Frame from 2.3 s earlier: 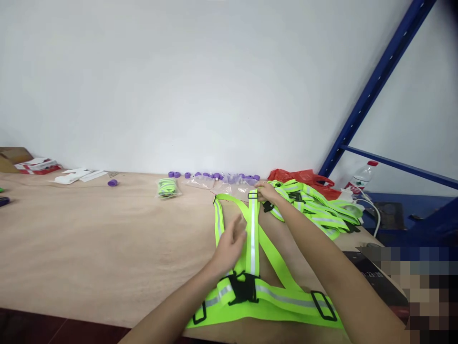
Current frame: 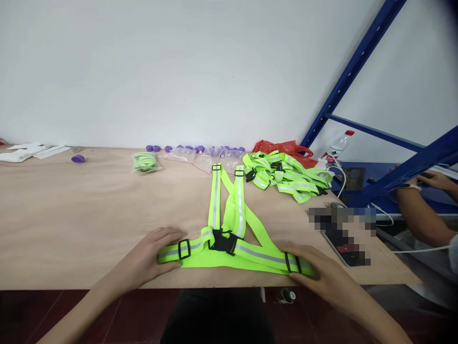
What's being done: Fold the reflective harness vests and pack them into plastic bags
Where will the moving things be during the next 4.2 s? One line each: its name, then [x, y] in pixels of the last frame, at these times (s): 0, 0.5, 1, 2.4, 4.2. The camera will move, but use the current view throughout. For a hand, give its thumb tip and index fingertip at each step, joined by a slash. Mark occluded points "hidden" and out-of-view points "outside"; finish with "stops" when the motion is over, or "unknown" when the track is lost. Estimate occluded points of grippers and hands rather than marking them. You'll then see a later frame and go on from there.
neon green reflective harness vest: [228, 229] [230, 229] [230, 241] [224, 240] [227, 233]
left hand: [179, 262]/[187, 239] [172, 257]/[184, 235] [168, 284]/[179, 260] [163, 277]/[182, 257] [212, 172]/[211, 172]
right hand: [290, 270]/[279, 249] [301, 264]/[286, 244] [302, 275]/[288, 253] [283, 248]/[272, 236] [220, 207]/[223, 195]

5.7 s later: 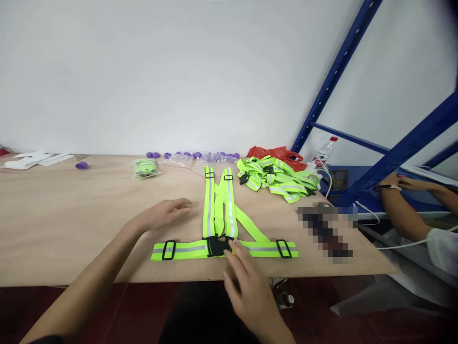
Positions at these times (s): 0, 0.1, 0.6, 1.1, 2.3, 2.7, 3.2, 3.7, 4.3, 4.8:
neon green reflective harness vest: [222, 226] [221, 227] [221, 226] [219, 227] [226, 224] [228, 220] [223, 215] [224, 216] [224, 223] [223, 222]
left hand: [190, 211]/[194, 206] [175, 237]/[180, 221] [165, 256]/[166, 242] [177, 260]/[178, 245] [184, 241]/[191, 248] [236, 249]/[240, 238] [229, 251]/[238, 233] [228, 255]/[231, 247] [239, 280]/[234, 245] [235, 278]/[234, 246]
right hand: [231, 269]/[225, 252] [215, 274]/[207, 255] [202, 276]/[200, 249] [198, 279]/[198, 251] [198, 288]/[197, 250] [200, 287]/[203, 266] [223, 291]/[206, 276] [215, 295]/[212, 301] [286, 258]/[276, 238] [284, 253]/[279, 237]

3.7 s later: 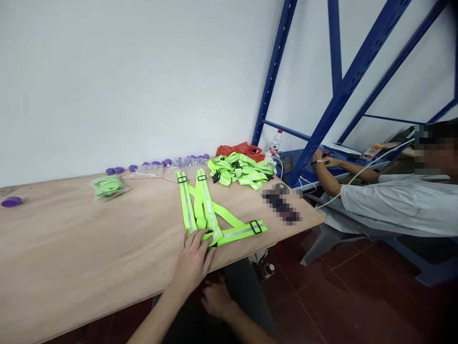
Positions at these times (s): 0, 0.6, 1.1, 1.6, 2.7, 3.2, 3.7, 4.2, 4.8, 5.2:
neon green reflective harness vest: [203, 215] [204, 221] [203, 220] [203, 221] [202, 221] [205, 220] [204, 220] [203, 217] [202, 223] [207, 226]
left hand: [212, 247]/[214, 240] [225, 264]/[216, 237] [221, 264]/[216, 238] [225, 261]/[218, 234] [221, 262]/[216, 234] [221, 262]/[222, 235] [224, 261]/[221, 235] [227, 264]/[222, 248] [196, 250]/[200, 239] [202, 259]/[203, 250]
right hand: [208, 286]/[207, 292] [257, 233]/[248, 221] [254, 231]/[250, 219] [257, 234]/[248, 224] [224, 217]/[218, 202] [259, 223]/[264, 226] [248, 212]/[255, 217] [187, 255]/[191, 256] [204, 235]/[213, 244] [227, 247]/[219, 241]

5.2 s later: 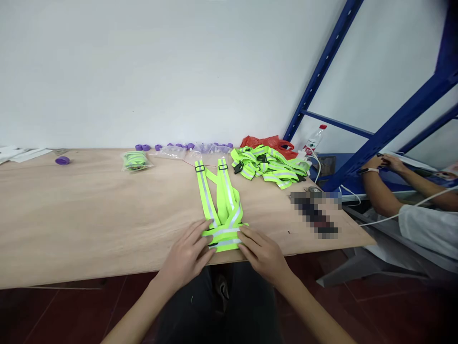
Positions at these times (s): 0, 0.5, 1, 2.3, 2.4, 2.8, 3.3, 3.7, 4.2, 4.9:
neon green reflective harness vest: [224, 216] [227, 212] [225, 209] [226, 221] [226, 221] [225, 217] [224, 226] [225, 230] [224, 216] [224, 219]
left hand: [214, 248]/[216, 239] [217, 242]/[227, 235] [233, 249]/[241, 225] [239, 257]/[238, 235] [238, 253]/[238, 235] [227, 246]/[237, 232] [218, 262]/[230, 242] [213, 266]/[225, 251] [220, 220]/[217, 229] [225, 241]/[223, 216]
right hand: [242, 244]/[235, 235] [243, 238]/[237, 233] [246, 238]/[237, 236] [201, 163]/[202, 158] [200, 164]/[200, 163] [222, 186]/[219, 185] [232, 263]/[227, 236] [240, 259]/[225, 244] [231, 220]/[231, 229] [233, 224]/[229, 207]

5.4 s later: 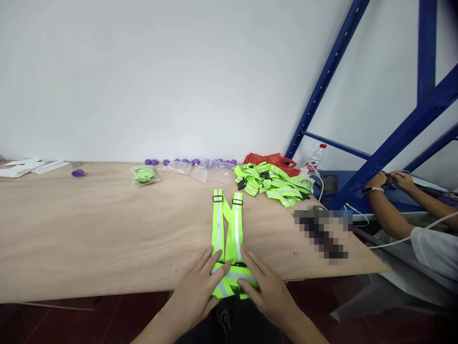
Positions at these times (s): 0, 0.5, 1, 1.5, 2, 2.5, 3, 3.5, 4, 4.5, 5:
neon green reflective harness vest: [230, 258] [233, 248] [233, 239] [233, 255] [234, 247] [234, 246] [232, 252] [231, 258] [232, 238] [232, 243] [224, 247]
left hand: [219, 296]/[231, 264] [231, 267]/[228, 262] [230, 234]/[227, 233] [232, 281]/[232, 259] [230, 252]/[226, 258] [226, 240]/[224, 240] [230, 273]/[227, 237] [229, 278]/[229, 257] [226, 227]/[218, 217] [228, 226]/[227, 231] [219, 215]/[218, 234]
right hand: [241, 280]/[238, 248] [239, 260]/[239, 259] [241, 232]/[240, 235] [239, 284]/[239, 256] [246, 254]/[243, 247] [243, 251]/[240, 238] [233, 273]/[234, 243] [235, 271]/[240, 258] [241, 224]/[240, 220] [228, 230]/[233, 228] [217, 257]/[216, 226]

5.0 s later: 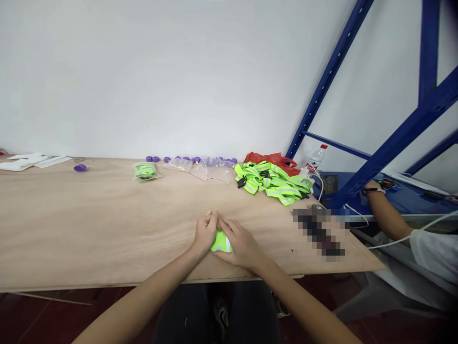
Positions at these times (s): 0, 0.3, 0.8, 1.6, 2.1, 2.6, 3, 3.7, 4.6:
neon green reflective harness vest: [222, 242] [220, 237] [219, 241] [215, 234] [215, 234] [257, 219] [258, 236] [254, 235] [255, 228]
left hand: [218, 210]/[216, 229] [213, 207]/[214, 217] [216, 207]/[222, 212] [213, 204]/[222, 206] [210, 203]/[220, 205] [232, 217]/[230, 193] [269, 275]/[272, 212] [264, 265]/[266, 224] [257, 254]/[265, 202]
right hand: [215, 252]/[215, 221] [213, 248]/[210, 229] [210, 250]/[211, 226] [211, 249]/[204, 230] [216, 245]/[206, 229] [259, 204]/[246, 197] [261, 217]/[243, 209] [259, 231]/[243, 211] [250, 221]/[258, 206]

